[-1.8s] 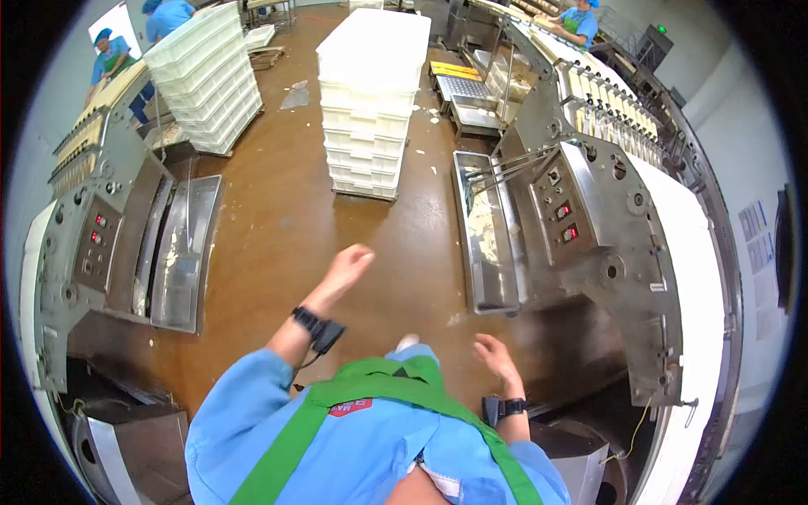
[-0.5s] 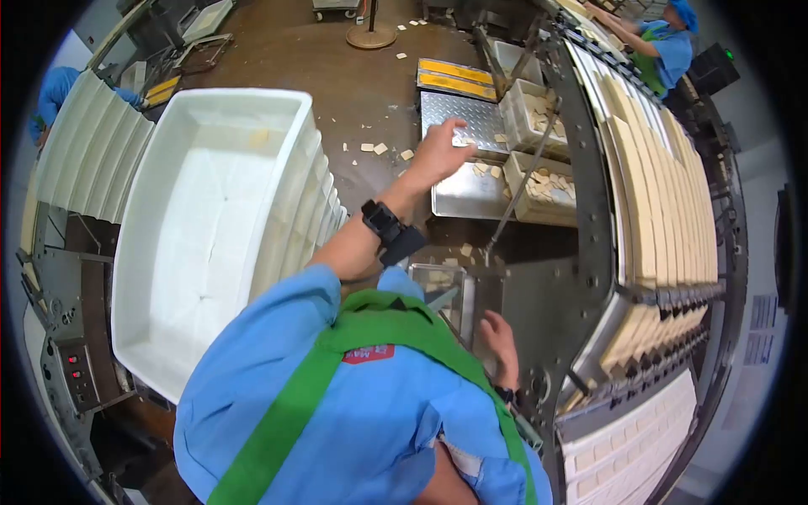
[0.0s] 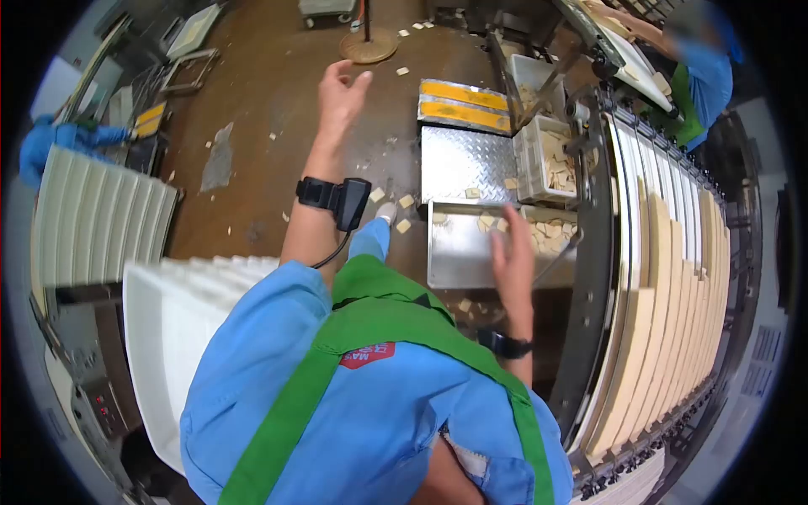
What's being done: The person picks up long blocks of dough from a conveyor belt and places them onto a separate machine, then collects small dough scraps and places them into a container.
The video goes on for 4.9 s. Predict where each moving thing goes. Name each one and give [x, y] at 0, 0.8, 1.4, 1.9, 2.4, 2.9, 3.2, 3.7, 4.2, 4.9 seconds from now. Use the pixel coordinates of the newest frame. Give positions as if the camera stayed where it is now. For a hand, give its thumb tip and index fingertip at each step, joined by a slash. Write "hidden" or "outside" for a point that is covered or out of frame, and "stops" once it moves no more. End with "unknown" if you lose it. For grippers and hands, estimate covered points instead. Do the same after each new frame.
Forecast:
long dough block: hidden [602, 17] [602, 17] [602, 17] [606, 18] [603, 28] [618, 49] [616, 46] [670, 87] [696, 214]
left hand: [369, 73]/[349, 63] [560, 27]/[559, 16] outside [593, 4]/outside [592, 4]/outside [594, 7]/outside [600, 13]/[606, 9] [602, 22]/[608, 20] [653, 57]/[667, 60] [702, 169]/[715, 175]
right hand: [495, 234]/[508, 207] [644, 106]/[666, 103] [643, 39]/[658, 44] [618, 10]/[622, 9] [636, 25]/[640, 25] [627, 29]/[632, 34] [650, 65]/[649, 73] [645, 63]/[648, 71] [696, 105]/[703, 118] [710, 243]/[703, 262]

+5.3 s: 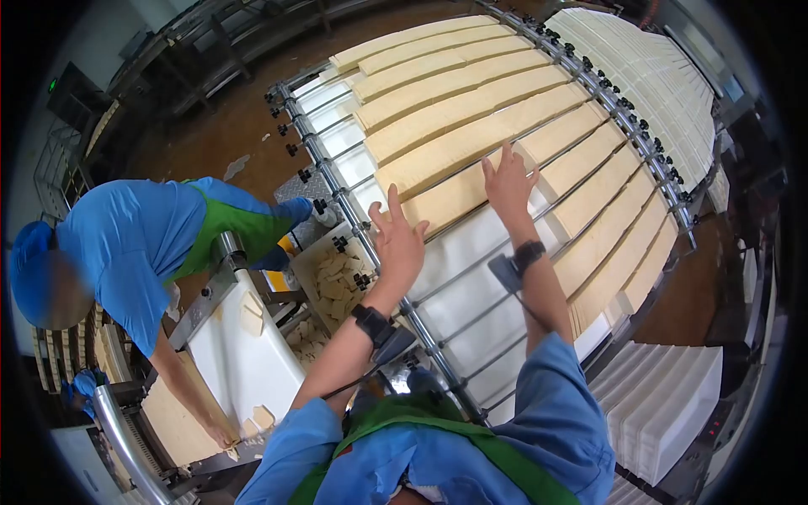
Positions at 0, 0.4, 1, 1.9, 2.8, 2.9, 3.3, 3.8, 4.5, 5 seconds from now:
long dough block: [452, 198] [464, 190] hidden hidden [484, 177] stops
long dough block: [194, 409] [194, 409] [194, 409] [209, 399] [305, 321] [360, 292] [483, 233] [507, 214] stops
long dough block: [185, 415] [185, 415] [185, 415] [185, 415] [185, 415] [185, 415] [185, 415] [185, 415] [185, 415] [213, 394]
left hand: [422, 227]/[390, 189] [399, 225]/[376, 211] [226, 428]/[212, 436] [222, 434]/[208, 441] [274, 367]/[247, 344] [310, 343]/[286, 315] [449, 284]/[425, 237] [404, 278]/[387, 247] [225, 439]/[214, 448] [224, 433]/[210, 441]
right hand: [482, 161]/[507, 141] [417, 227]/[425, 185] [222, 363]/[207, 347] [181, 374]/[179, 359] [329, 283]/[349, 261] [418, 242]/[441, 224] [508, 201]/[531, 187] [458, 266]/[465, 235] [189, 384]/[178, 373] [183, 377]/[174, 360]

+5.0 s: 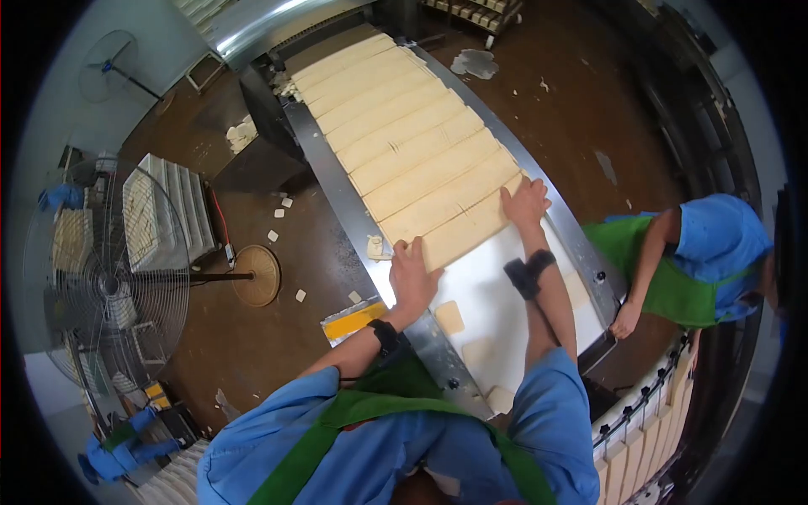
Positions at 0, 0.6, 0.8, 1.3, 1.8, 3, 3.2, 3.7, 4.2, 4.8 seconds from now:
long dough block: [470, 227] [515, 307] [508, 309] [562, 463] outside hidden hidden hidden hidden outside
long dough block: [448, 199] [448, 199] [448, 199] [448, 199] [448, 199] [448, 199] [477, 235] [482, 242] [520, 316] outside
left hand: [438, 273]/[417, 240] [464, 317]/[474, 275] [472, 315]/[484, 281] [548, 456]/[580, 449] outside [440, 292]/[418, 263] [440, 287]/[423, 254] [444, 287]/[429, 253] [469, 318]/[484, 279] [515, 504]/[548, 503]
right hand: [502, 191]/[524, 180] [559, 303]/[583, 305] [552, 315]/[572, 325] [584, 495]/[585, 499] outside [532, 259]/[545, 241] [517, 208]/[533, 195] [517, 212]/[536, 204] [562, 316]/[574, 323] outside

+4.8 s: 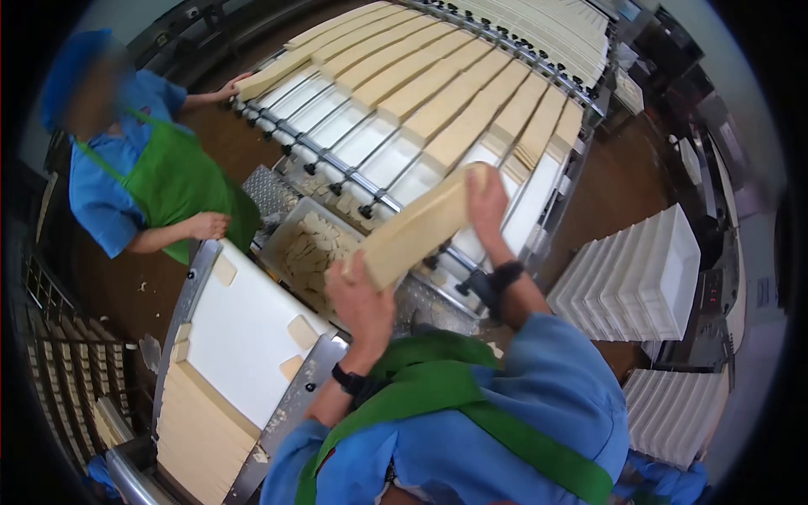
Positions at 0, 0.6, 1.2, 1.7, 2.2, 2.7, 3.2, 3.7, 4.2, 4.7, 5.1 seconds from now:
long dough block: [417, 230] [531, 207] [533, 202] [549, 172] [556, 159] stops
long dough block: [215, 404] [215, 404] [215, 404] [215, 404] [215, 404] [224, 382] [227, 380] [253, 347] [344, 262] [467, 181] [476, 170]
left hand: [385, 285]/[358, 250] [533, 242]/[511, 209] [525, 231]/[510, 197] [507, 227]/[503, 188] [293, 333]/[264, 336] [253, 418]/[240, 432] [251, 412]/[237, 428] [267, 388]/[235, 389] [322, 321]/[292, 301] [462, 221]/[433, 187] [469, 206]/[442, 175]
right hand: [471, 171]/[479, 165] [552, 149]/[551, 158] [571, 152]/[564, 141] [532, 202]/[542, 169] [365, 257]/[334, 230] [192, 371]/[177, 359] [187, 368]/[181, 347] [226, 306]/[222, 281] [369, 204]/[386, 182] [476, 138]/[491, 135] [484, 130]/[499, 121]

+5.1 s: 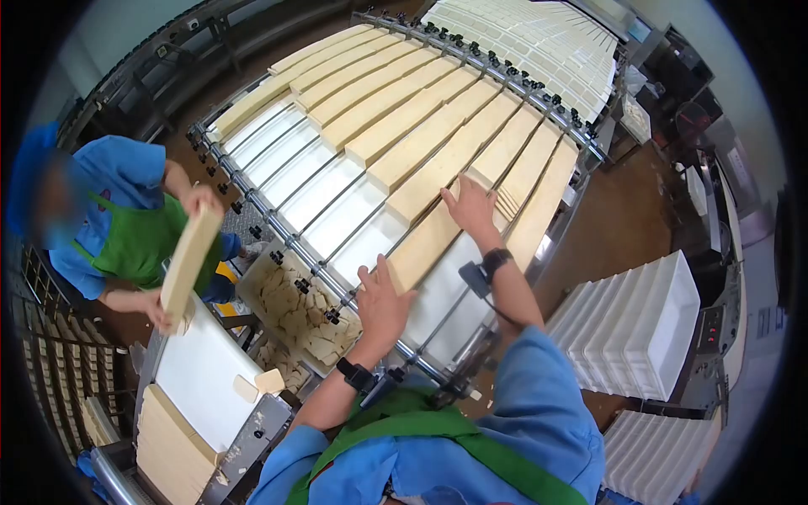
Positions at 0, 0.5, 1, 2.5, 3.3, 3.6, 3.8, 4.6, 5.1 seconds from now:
long dough block: [427, 242] [433, 236] [443, 222] stops
long dough block: [181, 425] [181, 425] [181, 425] [210, 386] [431, 303] [453, 276] [453, 277] [479, 243] [486, 235]
left hand: [407, 291]/[377, 256] [378, 285]/[367, 254] [212, 434]/[196, 440] [216, 421]/[191, 418] [402, 373]/[374, 332] [437, 334]/[411, 292] [438, 329]/[414, 290] [432, 298]/[417, 260] [285, 338]/[261, 329]
right hand: [444, 191]/[465, 177] [396, 276]/[399, 236] [235, 333]/[208, 313] [187, 357]/[190, 338] [470, 231]/[477, 224] [464, 214]/[484, 215] [466, 213]/[490, 210] [437, 292]/[447, 252] [436, 291]/[443, 250]

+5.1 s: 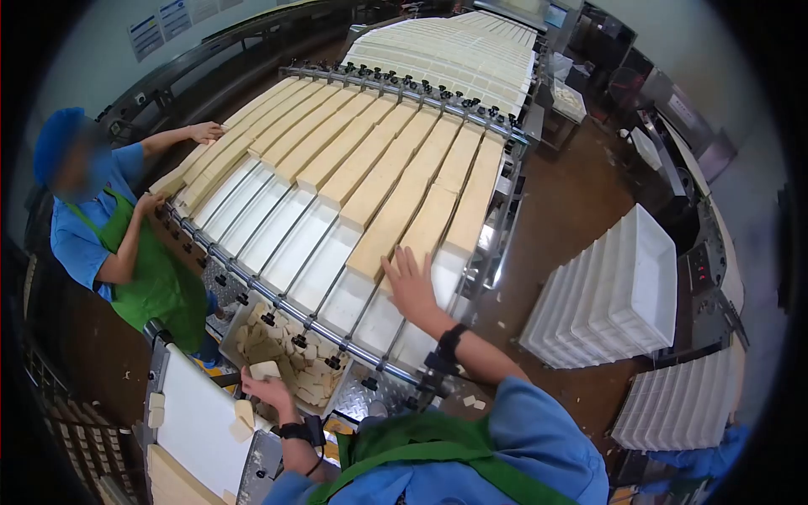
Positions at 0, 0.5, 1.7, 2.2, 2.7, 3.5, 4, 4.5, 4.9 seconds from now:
long dough block: [422, 235] [434, 256] hidden hidden hidden hidden hidden hidden hidden
left hand: [265, 374]/[241, 369] [298, 386]/[270, 384] [586, 158]/[589, 141] [566, 157]/[562, 151] [550, 135]/[543, 133] [562, 116]/[559, 119] [562, 114]/[559, 117] [558, 113]/[555, 117] [564, 121]/[562, 125]
right hand: [390, 298]/[385, 258] [462, 284]/[472, 245] [615, 159]/[625, 159] [598, 119]/[600, 117] [571, 70]/[572, 68] [517, 40]/[517, 40] [510, 37]/[510, 37] stops

